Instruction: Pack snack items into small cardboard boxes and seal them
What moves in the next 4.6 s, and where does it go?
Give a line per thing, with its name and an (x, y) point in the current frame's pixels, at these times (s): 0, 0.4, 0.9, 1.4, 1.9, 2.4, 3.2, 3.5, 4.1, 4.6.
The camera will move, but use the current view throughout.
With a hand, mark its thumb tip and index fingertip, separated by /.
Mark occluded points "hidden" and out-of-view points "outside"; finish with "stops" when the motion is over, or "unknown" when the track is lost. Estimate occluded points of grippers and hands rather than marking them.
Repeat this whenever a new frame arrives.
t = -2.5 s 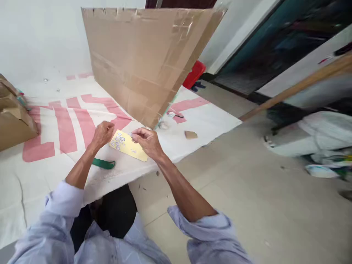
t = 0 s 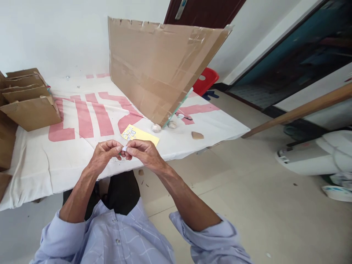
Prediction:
small scrap of tape: (124, 149) (125, 149) (127, 151) (126, 153) (125, 156) (125, 156) (127, 152) (126, 151) (127, 152) (130, 155)
left hand: (124, 147)/(122, 151) (127, 149)/(123, 151) (125, 152)/(126, 156) (128, 154)/(123, 157) (125, 156)/(122, 160) (125, 154)/(122, 157) (130, 153)/(128, 157) (126, 152)/(127, 158) (129, 154)/(126, 160) (134, 156)/(128, 159)
right hand: (124, 149)/(126, 154) (128, 147)/(127, 152) (128, 149)/(129, 155) (126, 151)/(128, 158) (125, 156)/(128, 161) (125, 154)/(126, 158) (126, 151)/(126, 156) (126, 150)/(126, 157) (126, 151)/(126, 159) (129, 153)/(131, 158)

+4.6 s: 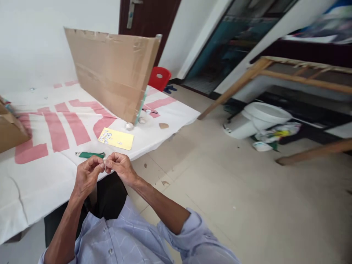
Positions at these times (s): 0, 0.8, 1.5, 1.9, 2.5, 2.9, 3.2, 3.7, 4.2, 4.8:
green utility knife: (91, 155) (91, 155) (91, 155) (91, 155) (91, 155) (89, 156) (87, 159) (84, 168) (61, 192) (61, 192)
yellow sticker sheet: (116, 139) (116, 139) (116, 139) (116, 139) (116, 139) (115, 140) (110, 139) (109, 150) (90, 168) (90, 168)
small scrap of tape: (105, 162) (121, 152) (132, 122) hidden hidden hidden hidden hidden hidden hidden
left hand: (108, 163)/(105, 167) (122, 152)/(117, 153) (103, 158)/(100, 157) (95, 167)/(96, 164) (85, 174)/(87, 170) (100, 165)/(103, 156) (94, 171)/(99, 168) (96, 181)/(100, 179) outside outside
right hand: (102, 161)/(108, 164) (122, 148)/(122, 151) (130, 124)/(131, 125) (130, 128)/(129, 130) (132, 131)/(129, 128) (125, 147)/(125, 144) (120, 149)/(120, 147) (119, 156)/(123, 159) (109, 158)/(106, 154) (81, 168)/(84, 165)

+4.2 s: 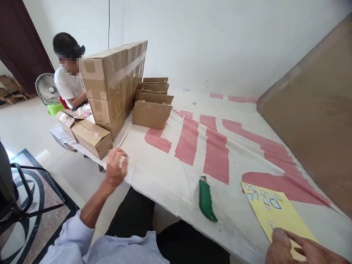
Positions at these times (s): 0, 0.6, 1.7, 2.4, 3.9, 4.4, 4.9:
small brown cardboard box: (91, 138) (91, 138) (150, 167) (154, 171) (160, 172) (161, 171) (160, 167)
left hand: (125, 157)/(126, 156) (97, 142)/(96, 135) (132, 165)/(131, 151) (138, 169)/(139, 148) (143, 161)/(143, 147) (145, 161)/(146, 149) (145, 159)/(145, 143)
right hand: (273, 224)/(265, 211) (229, 194)/(228, 191) (178, 182)/(178, 179) (173, 171)/(176, 169) (189, 150)/(200, 158) (181, 148)/(199, 155) (208, 140)/(210, 147)

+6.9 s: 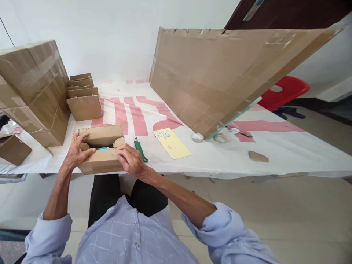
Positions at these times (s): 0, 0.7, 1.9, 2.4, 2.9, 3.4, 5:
crumpled ball of clear tape: (197, 136) (197, 136) (197, 136) (197, 136) (197, 136) (202, 131) (165, 152)
strip of clear tape: (117, 152) (134, 152) (150, 157) (148, 159) (154, 163) (208, 129) hidden
left hand: (94, 149)/(90, 135) (131, 155)/(125, 149) (159, 162)/(147, 160) (158, 161)/(148, 162) (162, 166)/(155, 164) (171, 165)/(165, 161) (183, 141)/(177, 145)
right hand: (117, 153)/(117, 158) (137, 148)/(138, 153) (156, 151)/(153, 156) (153, 158)/(151, 161) (157, 159)/(156, 163) (205, 127)/(204, 130) (181, 147)/(177, 149)

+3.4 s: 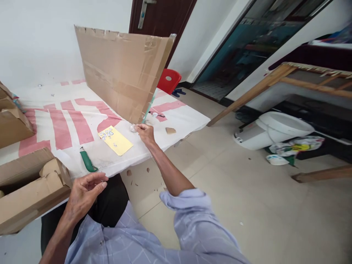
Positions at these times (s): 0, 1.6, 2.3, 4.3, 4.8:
crumpled ball of clear tape: (134, 128) (107, 166) hidden (93, 185) (92, 188)
left hand: (108, 183)/(106, 177) (107, 157)/(110, 158) (95, 175)/(97, 153) (101, 202)/(82, 171) (90, 198)/(86, 179)
right hand: (133, 127)/(133, 130) (107, 166)/(111, 161) (83, 167)/(65, 170) unknown

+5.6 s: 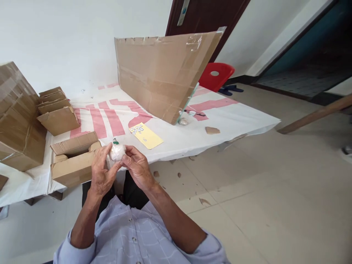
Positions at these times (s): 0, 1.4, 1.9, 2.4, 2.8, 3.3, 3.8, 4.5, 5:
crumpled ball of clear tape: (117, 153) (165, 127) (165, 125) (149, 129) (126, 162) (116, 166) (108, 171) (109, 179) (105, 175)
left hand: (122, 160)/(113, 143) (51, 163)/(44, 159) unknown
right hand: (123, 155)/(120, 149) (170, 127)/(169, 127) (168, 124)/(169, 125) (152, 126)/(155, 129) (131, 158)/(133, 161) (122, 160)/(126, 165) (119, 156)/(124, 163) (117, 171)/(118, 178) (116, 171)/(115, 177)

